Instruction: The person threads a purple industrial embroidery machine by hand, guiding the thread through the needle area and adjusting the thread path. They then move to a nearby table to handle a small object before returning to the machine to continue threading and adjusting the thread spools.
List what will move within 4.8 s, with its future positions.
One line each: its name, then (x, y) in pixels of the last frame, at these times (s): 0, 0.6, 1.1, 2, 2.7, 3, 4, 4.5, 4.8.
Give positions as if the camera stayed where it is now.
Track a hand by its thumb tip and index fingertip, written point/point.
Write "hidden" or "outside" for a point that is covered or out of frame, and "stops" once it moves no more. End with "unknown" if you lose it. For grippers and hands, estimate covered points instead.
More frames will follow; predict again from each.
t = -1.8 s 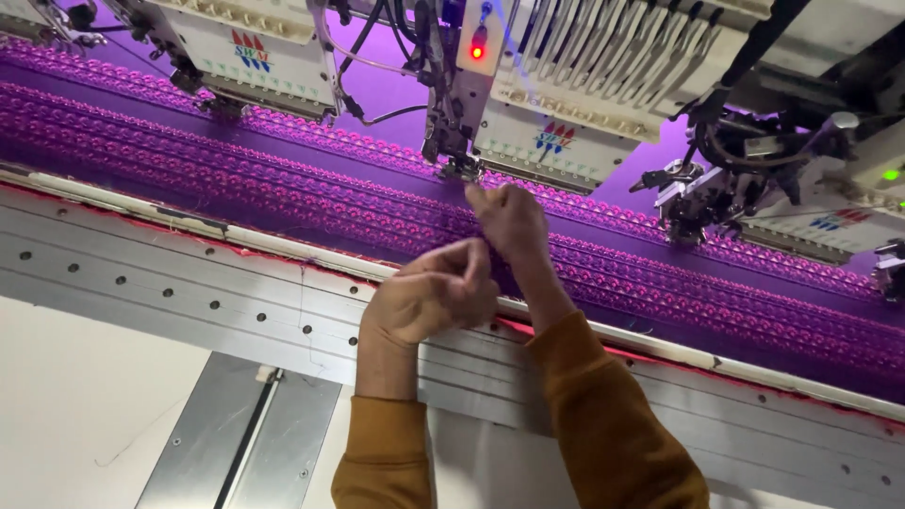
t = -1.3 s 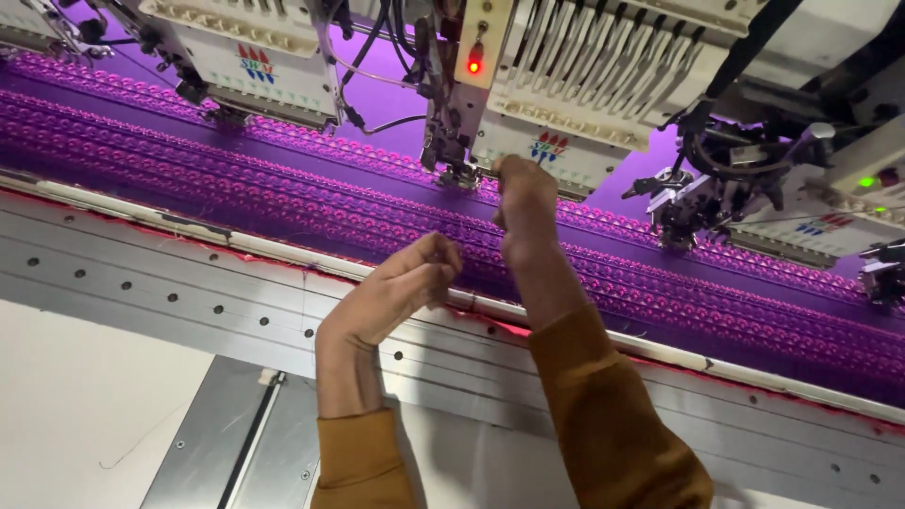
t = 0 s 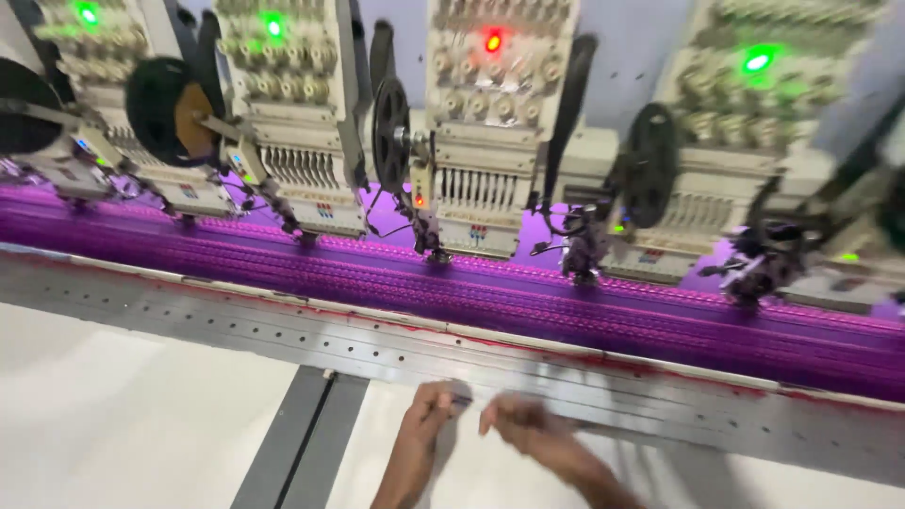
left hand: (449, 400)/(455, 407) outside outside unknown
right hand: (490, 413)/(484, 433) outside outside unknown

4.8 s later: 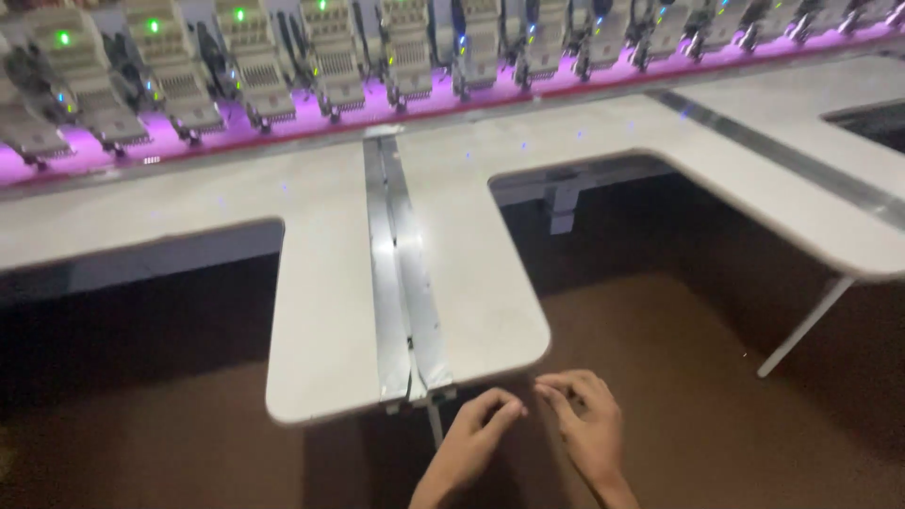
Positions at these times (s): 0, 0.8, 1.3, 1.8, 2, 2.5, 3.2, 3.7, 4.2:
left hand: (518, 406)/(521, 417) (659, 272)/(648, 297) (686, 186)/(677, 204) (674, 126)/(669, 138) (635, 155)/(629, 160) (560, 148)/(558, 152) (531, 48)/(528, 49) (531, 45)/(529, 44) (607, 46)/(601, 42)
right hand: (541, 390)/(538, 389) (659, 326)/(654, 341) (692, 204)/(690, 220) (680, 127)/(679, 139) (667, 114)/(663, 124) (605, 86)/(602, 89) (539, 26)/(544, 17) (541, 23)/(545, 19) (614, 46)/(618, 35)

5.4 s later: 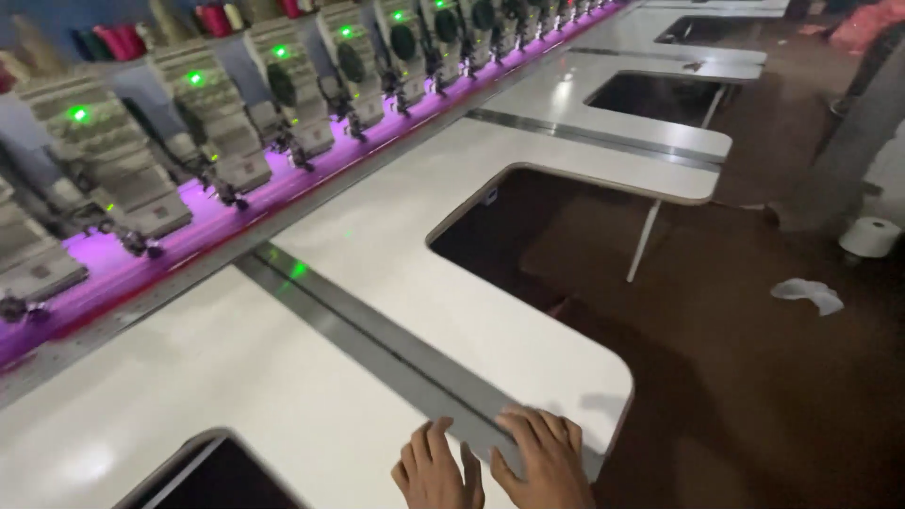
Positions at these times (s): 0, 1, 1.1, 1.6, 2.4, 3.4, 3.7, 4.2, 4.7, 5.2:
left hand: (466, 449)/(451, 424) (741, 194)/(736, 181) (755, 180)/(752, 163) (757, 125)/(752, 113) (772, 45)/(768, 40) (711, 16)/(705, 14) (674, 19)/(669, 16) (607, 31)/(604, 29) (559, 42)/(557, 38) (510, 67)/(512, 65)
right hand: (497, 452)/(497, 423) (765, 189)/(770, 170) (777, 165)/(780, 152) (780, 114)/(783, 103) (779, 49)/(779, 41) (714, 23)/(710, 18) (677, 24)/(672, 21) (610, 30)/(608, 30) (552, 52)/(552, 51) (513, 62)/(512, 65)

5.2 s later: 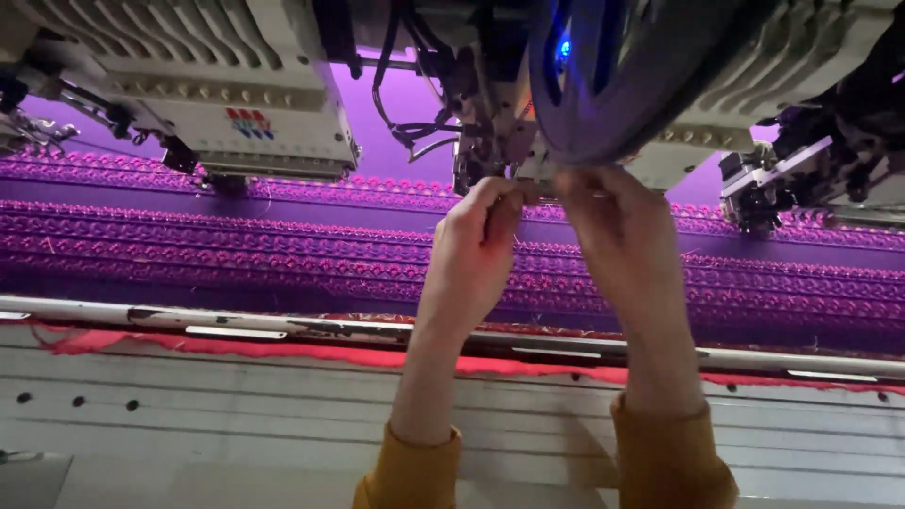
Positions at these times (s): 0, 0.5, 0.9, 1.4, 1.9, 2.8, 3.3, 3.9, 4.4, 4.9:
thin embroidery thread: (537, 189) (91, 287) outside outside outside outside outside outside outside outside
left hand: (524, 206)/(543, 200) (31, 271)/(47, 264) outside outside outside outside outside outside outside outside
right hand: (560, 186)/(559, 188) (132, 303)/(139, 301) outside outside outside outside outside outside outside outside

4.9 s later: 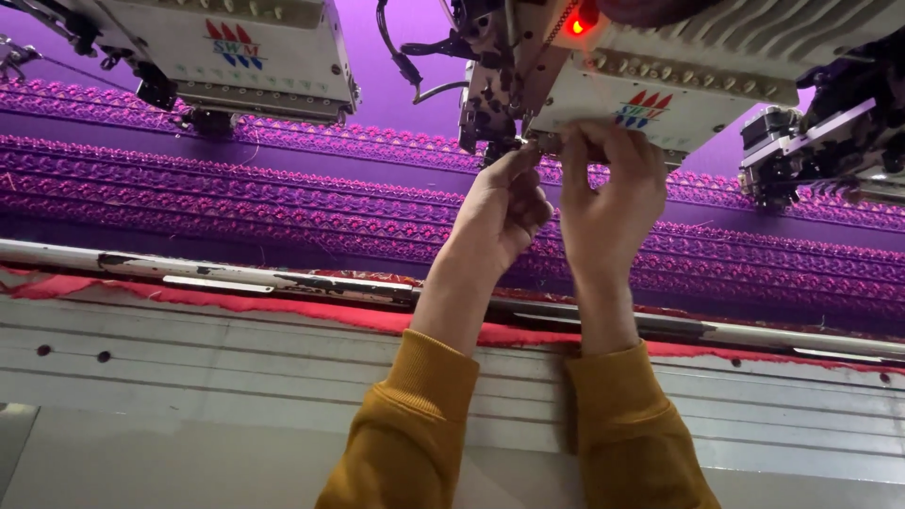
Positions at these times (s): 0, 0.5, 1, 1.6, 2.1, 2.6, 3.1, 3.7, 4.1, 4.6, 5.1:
thin embroidery thread: (547, 141) (547, 140) (542, 141) (519, 175) (523, 167) (523, 166) (523, 164) (529, 159) (532, 151) (535, 147) (516, 155)
left hand: (537, 146)/(525, 165) (538, 147)/(545, 157) (537, 142)/(529, 158) (521, 182)/(515, 186) (517, 156)/(509, 155) (503, 164)/(502, 163) (503, 167)/(504, 161) (512, 165)/(517, 146) (520, 160)/(530, 140) (529, 151)/(526, 147) (492, 158)/(494, 153)
right hand: (576, 132)/(575, 132) (562, 131)/(565, 134) (557, 130)/(562, 130) (525, 202)/(522, 178) (527, 180)/(524, 173) (536, 170)/(533, 174) (534, 169)/(533, 176) (532, 162)/(532, 167) (538, 156)/(538, 175) (548, 158)/(548, 166) (554, 191)/(540, 161)

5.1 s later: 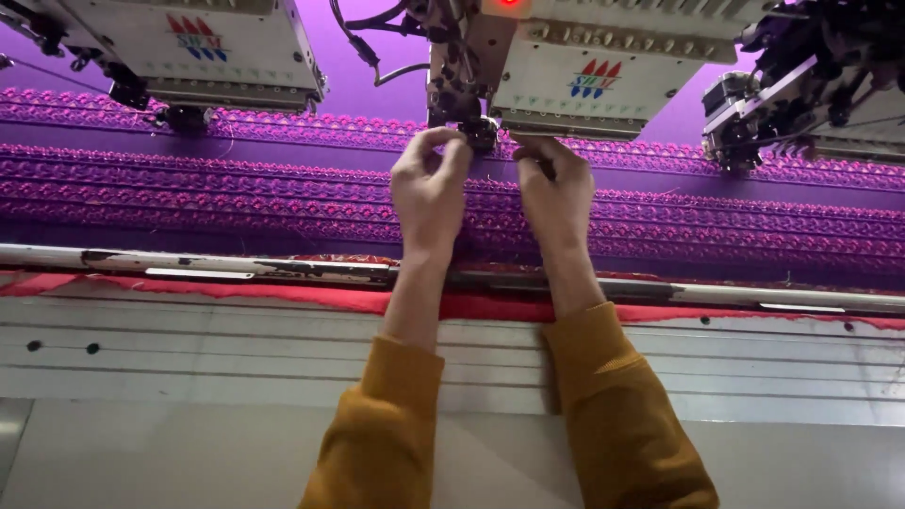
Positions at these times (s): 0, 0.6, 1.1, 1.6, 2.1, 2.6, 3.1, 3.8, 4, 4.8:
thin embroidery thread: (484, 136) (505, 196) (515, 182) (521, 223) (523, 180) (514, 177) hidden hidden hidden hidden
left hand: (460, 140)/(462, 136) (511, 270)/(529, 264) (514, 250)/(523, 245) (515, 317)/(534, 314) (509, 276)/(516, 275) (509, 279)/(514, 277) outside unknown
right hand: (524, 170)/(508, 141) (515, 168)/(490, 145) (523, 169)/(505, 140) (512, 170)/(520, 182) (550, 112)/(537, 100) (539, 141)/(533, 135) outside unknown

